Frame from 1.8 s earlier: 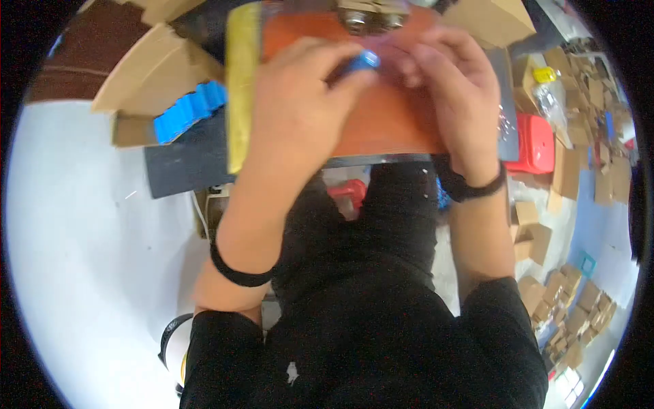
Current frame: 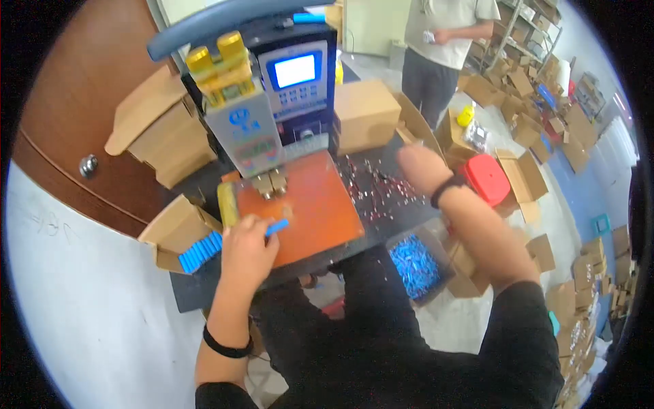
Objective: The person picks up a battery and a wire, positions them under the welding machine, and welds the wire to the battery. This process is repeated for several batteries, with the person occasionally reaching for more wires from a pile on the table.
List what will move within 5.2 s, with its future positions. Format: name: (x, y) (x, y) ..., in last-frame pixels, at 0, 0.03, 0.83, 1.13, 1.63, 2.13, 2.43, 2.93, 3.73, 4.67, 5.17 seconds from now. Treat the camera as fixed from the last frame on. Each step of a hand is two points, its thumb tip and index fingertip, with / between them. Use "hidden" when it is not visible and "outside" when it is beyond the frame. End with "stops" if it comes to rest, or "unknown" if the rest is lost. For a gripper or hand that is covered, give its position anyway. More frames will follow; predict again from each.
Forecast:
blue cylindrical battery: (276, 227) (275, 226) (283, 212) (283, 211) (284, 207) (276, 209) (276, 202) (284, 222) (246, 224) hidden hidden
red and black connector wire: hidden hidden (326, 203) (316, 203) (315, 194) (315, 196) (314, 195) (312, 194) (300, 197) hidden hidden
left hand: (272, 238)/(269, 227) (272, 236)/(269, 226) (285, 221)/(277, 207) (285, 220)/(275, 207) (283, 217)/(274, 205) (282, 215)/(274, 210) (283, 207)/(278, 204) (292, 230)/(284, 213) (271, 221)/(263, 218) (288, 212)/(283, 203) (303, 215)/(299, 210)
right hand: (406, 169)/(405, 167) (405, 164)/(405, 162) (351, 195)/(348, 195) (344, 189)/(341, 190) (338, 185)/(337, 187) (331, 194)/(333, 190) (313, 184)/(314, 185) (328, 190)/(327, 191) (335, 225)/(342, 203) (534, 380)/(547, 375) unknown

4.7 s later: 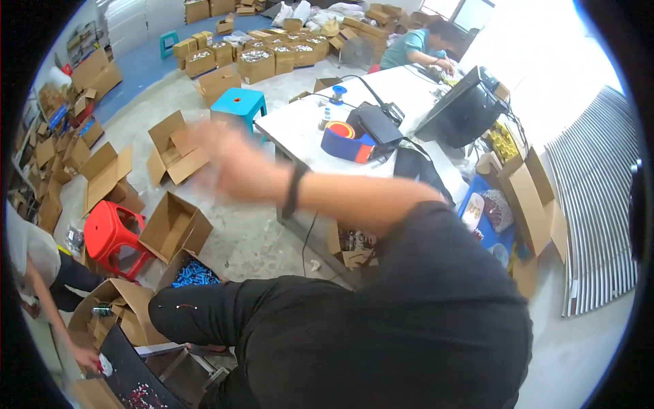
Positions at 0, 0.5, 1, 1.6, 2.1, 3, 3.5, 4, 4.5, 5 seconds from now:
black desktop device: (462, 109) (455, 110) (437, 98) hidden hidden hidden hidden hidden hidden hidden
right hand: (201, 177)/(188, 161) (469, 79)/(479, 83) (433, 85)/(440, 85) (367, 46)/(367, 37) (127, 137)/(136, 126) (204, 230)/(209, 227) (227, 77)/(232, 69) outside (111, 116)/(97, 104) outside

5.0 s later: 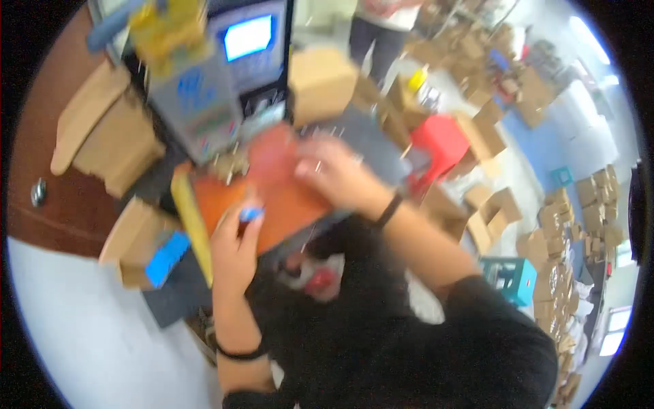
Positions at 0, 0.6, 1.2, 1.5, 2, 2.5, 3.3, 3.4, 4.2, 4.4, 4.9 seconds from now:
blue cylindrical battery: (250, 215) (252, 213) (249, 212) (246, 209) (253, 188) (257, 195) (248, 195) (243, 197) (244, 187) stops
red and black connector wire: (283, 179) (284, 180) (265, 189) (272, 187) (269, 182) (267, 177) (265, 181) (260, 185) (249, 180) (249, 182) hidden
left hand: (258, 217)/(251, 204) (259, 220)/(254, 211) (257, 217)/(249, 206) (253, 215)/(245, 204) (257, 198)/(247, 188) (261, 203)/(251, 191) (254, 203)/(245, 194) (251, 207)/(241, 196) (248, 197)/(236, 185) stops
right hand: (301, 168)/(299, 155) (293, 160)/(292, 158) (272, 189)/(272, 185) (281, 189)/(282, 185) (278, 167)/(276, 172) (289, 166)/(288, 173) (279, 175)/(281, 183) (272, 177)/(277, 185) (266, 174)/(271, 185) (267, 176)/(271, 187) (262, 170)/(263, 183)

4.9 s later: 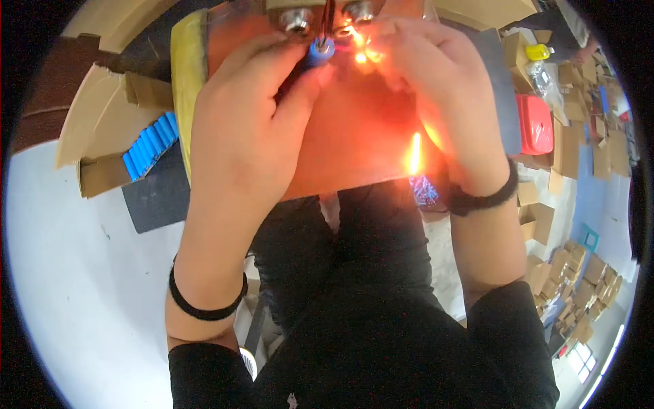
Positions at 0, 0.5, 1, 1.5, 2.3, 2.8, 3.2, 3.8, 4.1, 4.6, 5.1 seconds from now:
blue cylindrical battery: (320, 53) (324, 68) (518, 173) hidden hidden hidden hidden hidden hidden hidden hidden
blue cylindrical battery: hidden hidden hidden (132, 181) (119, 168) (248, 121) (237, 106) (320, 71) (314, 64) (319, 56) (315, 86)
red and black connector wire: hidden hidden hidden hidden hidden hidden hidden (428, 78) (412, 84) (412, 77) (414, 66)
left hand: (314, 78)/(300, 49) (333, 93)/(316, 68) (299, 103)/(295, 77) (136, 162)/(134, 155) (119, 179)/(109, 165) (237, 143)/(238, 107) (246, 123)/(234, 91) (321, 95)/(309, 62) (320, 90)/(301, 54) (324, 80)/(305, 49) (320, 101)/(306, 63)
right hand: (377, 42)/(365, 67) (368, 54)/(354, 65) (547, 178)/(532, 163) (444, 192)/(448, 180) (491, 182)/(496, 175) (490, 95)/(491, 88) (542, 85)/(540, 79) (497, 114)/(505, 109) (482, 118)/(492, 114) (481, 114)/(491, 108) (473, 80)/(475, 60)

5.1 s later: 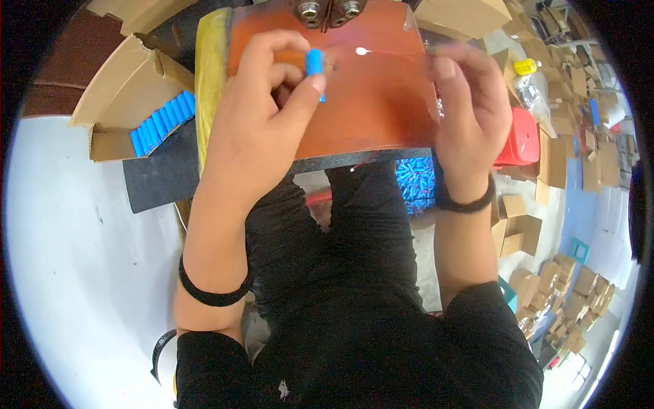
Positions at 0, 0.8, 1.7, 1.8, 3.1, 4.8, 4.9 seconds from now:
blue cylindrical battery: (315, 72) (322, 43) (490, 171) (487, 174) hidden hidden hidden
red and black connector wire: (393, 54) (366, 40) hidden hidden hidden hidden hidden
blue cylindrical battery: hidden hidden hidden hidden (273, 93) (314, 51) (315, 54)
left hand: (318, 82)/(309, 54) (321, 59)/(312, 44) (159, 125)/(149, 112) (162, 129)/(152, 115) (263, 104)/(273, 81) (321, 67)/(309, 51) (320, 72)/(308, 57)
right hand: (440, 62)/(442, 48) (422, 32)/(414, 25) (521, 159)/(515, 154) (512, 162)/(507, 158) (488, 86)/(489, 81) (457, 80)/(450, 66) (453, 79)/(447, 64)

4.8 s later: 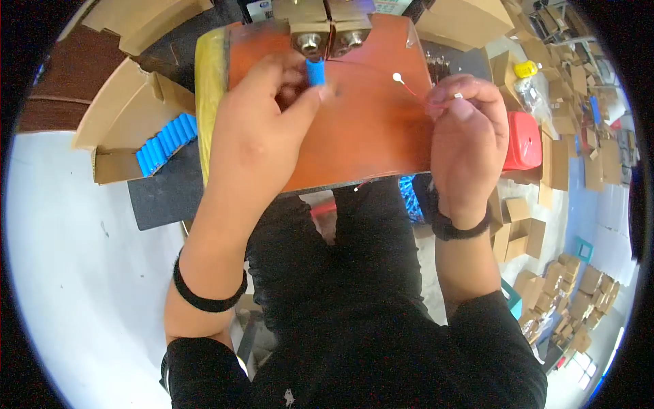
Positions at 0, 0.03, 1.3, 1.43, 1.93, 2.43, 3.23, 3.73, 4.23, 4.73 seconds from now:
blue cylindrical battery: (316, 73) (317, 75) (325, 64) (322, 62) (491, 193) hidden hidden hidden hidden hidden
red and black connector wire: (401, 82) (400, 79) (372, 75) (361, 76) hidden hidden hidden hidden hidden hidden
blue cylindrical battery: hidden hidden hidden hidden hidden hidden (197, 115) (315, 81) (321, 69) (322, 67)
left hand: (324, 90)/(311, 72) (323, 96)/(311, 78) (329, 79)/(315, 63) (329, 82)/(315, 66) (185, 133)/(174, 123) (179, 127)/(180, 105) (171, 130)/(168, 101) (312, 95)/(306, 69) (324, 86)/(310, 62) (326, 87)/(309, 59)
right hand: (462, 102)/(455, 87) (459, 101)/(452, 86) (395, 56)/(385, 54) (391, 50)/(386, 47) (524, 184)/(521, 178) (493, 165)/(498, 157) (477, 103)/(477, 98) (528, 120)/(525, 114) (450, 112)/(453, 107) (448, 120)/(449, 114)

